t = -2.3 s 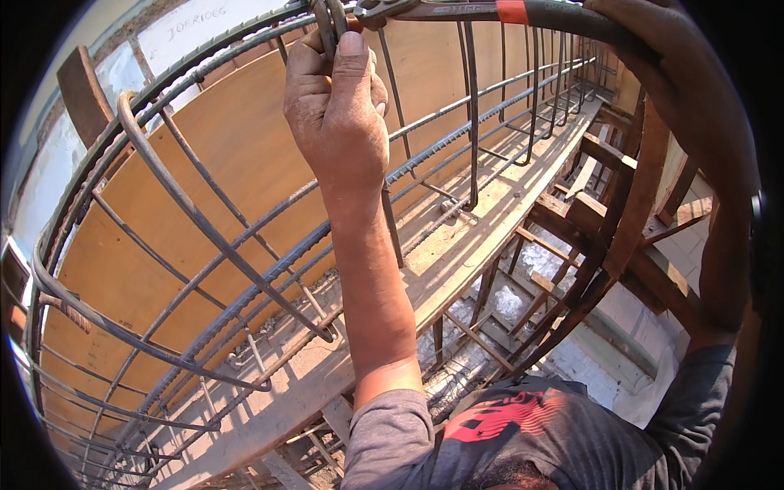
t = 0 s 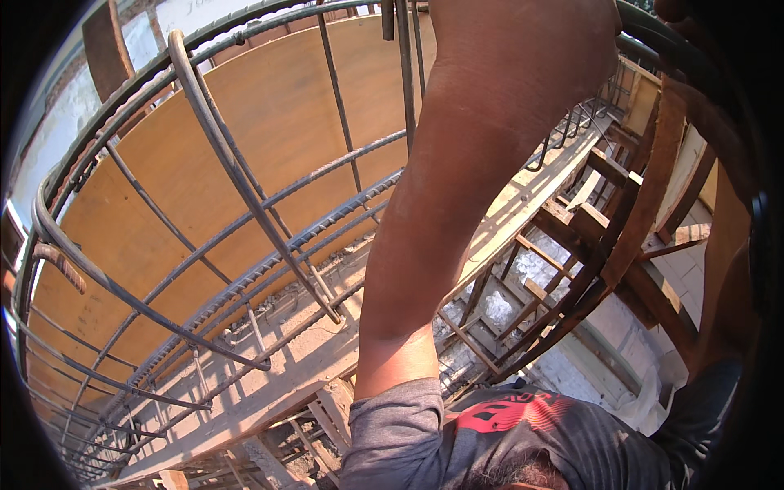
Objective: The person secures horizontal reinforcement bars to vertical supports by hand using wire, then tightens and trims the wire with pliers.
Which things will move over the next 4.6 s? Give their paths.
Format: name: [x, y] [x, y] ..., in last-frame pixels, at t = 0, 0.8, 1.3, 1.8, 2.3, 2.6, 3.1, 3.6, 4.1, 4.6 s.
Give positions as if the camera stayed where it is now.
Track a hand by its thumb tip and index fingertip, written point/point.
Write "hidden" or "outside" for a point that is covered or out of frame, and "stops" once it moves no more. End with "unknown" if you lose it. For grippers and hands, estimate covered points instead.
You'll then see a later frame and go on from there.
black pincer pliers with orange bands: [637, 31] [673, 53] [678, 67] [509, 17] [511, 207] [492, 209] [488, 219] [479, 225] [483, 228] [556, 209]
left hand: [572, 12]/outside outside [633, 11]/outside [632, 50]/[619, 41] [546, 243]/[545, 235] [521, 250]/[529, 234] [485, 262]/[481, 238] [491, 252]/[485, 239] [492, 247]/[486, 237] [510, 236]/[509, 242]

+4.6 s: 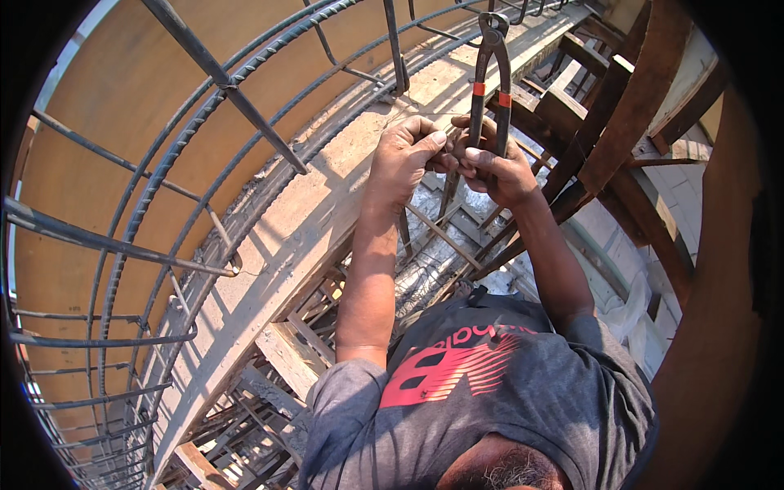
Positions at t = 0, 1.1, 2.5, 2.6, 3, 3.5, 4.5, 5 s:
black pincer pliers with orange bands: [491, 91] [444, 79] stops
thin tie wire: [448, 149] [422, 114] [488, 171] [488, 191] [526, 186] [527, 203] [540, 203] [521, 235]
left hand: [437, 130]/[438, 137] [367, 115]/[372, 116] [467, 161]/[465, 162] [478, 171]/[477, 175] [520, 186]/[521, 196] [517, 196]/[511, 204] [513, 194]/[525, 185] [530, 204]/[541, 213]
right hand: [470, 154]/[458, 122] [455, 115]/[456, 108] [506, 187]/[512, 182] [496, 213]/[500, 203] [518, 204]/[526, 189] [546, 227]/[539, 202] [559, 230]/[545, 233] [517, 258]/[510, 254]

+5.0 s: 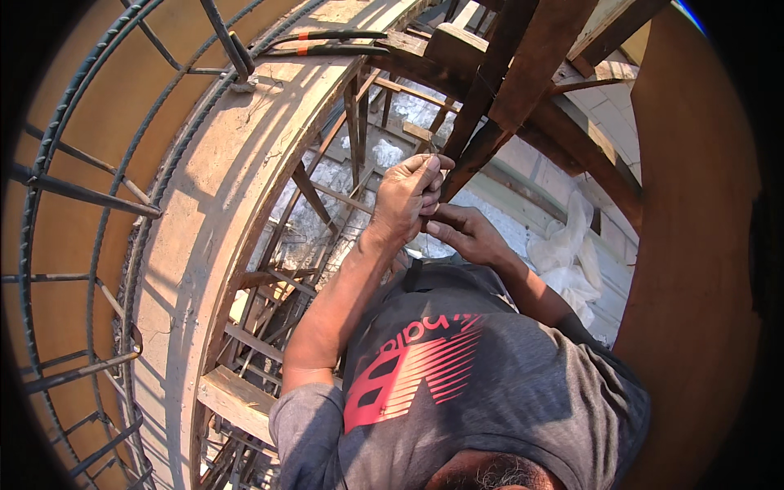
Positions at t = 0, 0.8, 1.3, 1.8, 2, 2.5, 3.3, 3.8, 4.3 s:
thin tie wire: [434, 196] [470, 149] [270, 94] [222, 117] [240, 134] [193, 110] [119, 154] [137, 160] [137, 165]
left hand: [435, 159]/[452, 166] [455, 144]/[462, 153] [263, 108]/[293, 84] [210, 157]/[244, 122] [213, 142]/[234, 114] [185, 224]/[173, 189] [91, 190]/[109, 166] [97, 185]/[120, 169] [118, 205]/[121, 191]
right hand: [436, 222]/[428, 219] [474, 143]/[470, 90] [348, 153]/[337, 133] [289, 188]/[256, 170] [289, 137]/[252, 134] [237, 89]/[220, 93] [149, 138]/[131, 129] [155, 138]/[154, 118] [153, 117]/[146, 115]

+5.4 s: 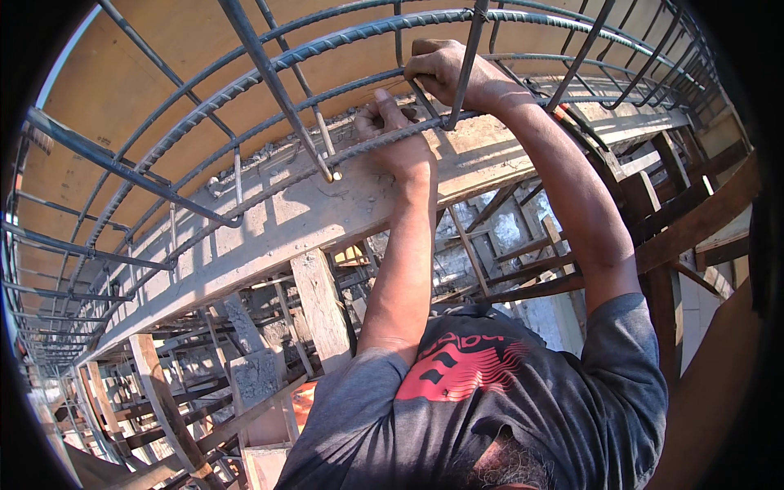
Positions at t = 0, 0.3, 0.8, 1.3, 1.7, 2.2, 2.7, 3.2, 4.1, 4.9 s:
thin tie wire: [402, 83] [401, 81] [405, 79] [409, 76] [418, 77] [420, 75] [424, 65] [415, 67] [422, 74] [416, 71]
left hand: [379, 93]/[386, 103] [403, 93]/[391, 82] [395, 91]/[393, 83] [406, 85]/[406, 81] [412, 73]/[423, 69] [401, 71]/[413, 69] [403, 77]/[416, 66] [401, 78]/[400, 77] [394, 83]/[404, 80] [388, 82]/[391, 81]
right hand: [417, 76]/[412, 71] [412, 72]/[411, 68] [430, 69]/[426, 62] [430, 74]/[432, 68] [427, 72]/[431, 65] [431, 73]/[430, 67] [436, 78]/[446, 77] [425, 74]/[428, 68] [425, 59]/[429, 57] [425, 58]/[426, 53]

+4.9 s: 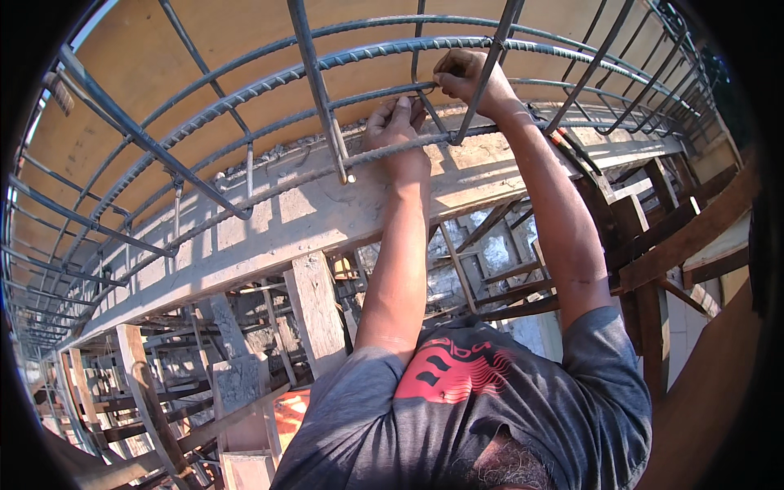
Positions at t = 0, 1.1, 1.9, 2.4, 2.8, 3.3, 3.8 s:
thin tie wire: [426, 88] [405, 73] [410, 68] [414, 69] [412, 73] [424, 76] [417, 82]
left hand: [399, 96]/[402, 95] [410, 87]/[408, 88] [415, 80]/[413, 83] stops
right hand: [436, 77]/[437, 72] [400, 66]/[403, 60] [405, 64]/[427, 65] [409, 65]/[417, 58] [413, 71]/[416, 65] [425, 75]/[408, 62] [422, 75]/[413, 72]

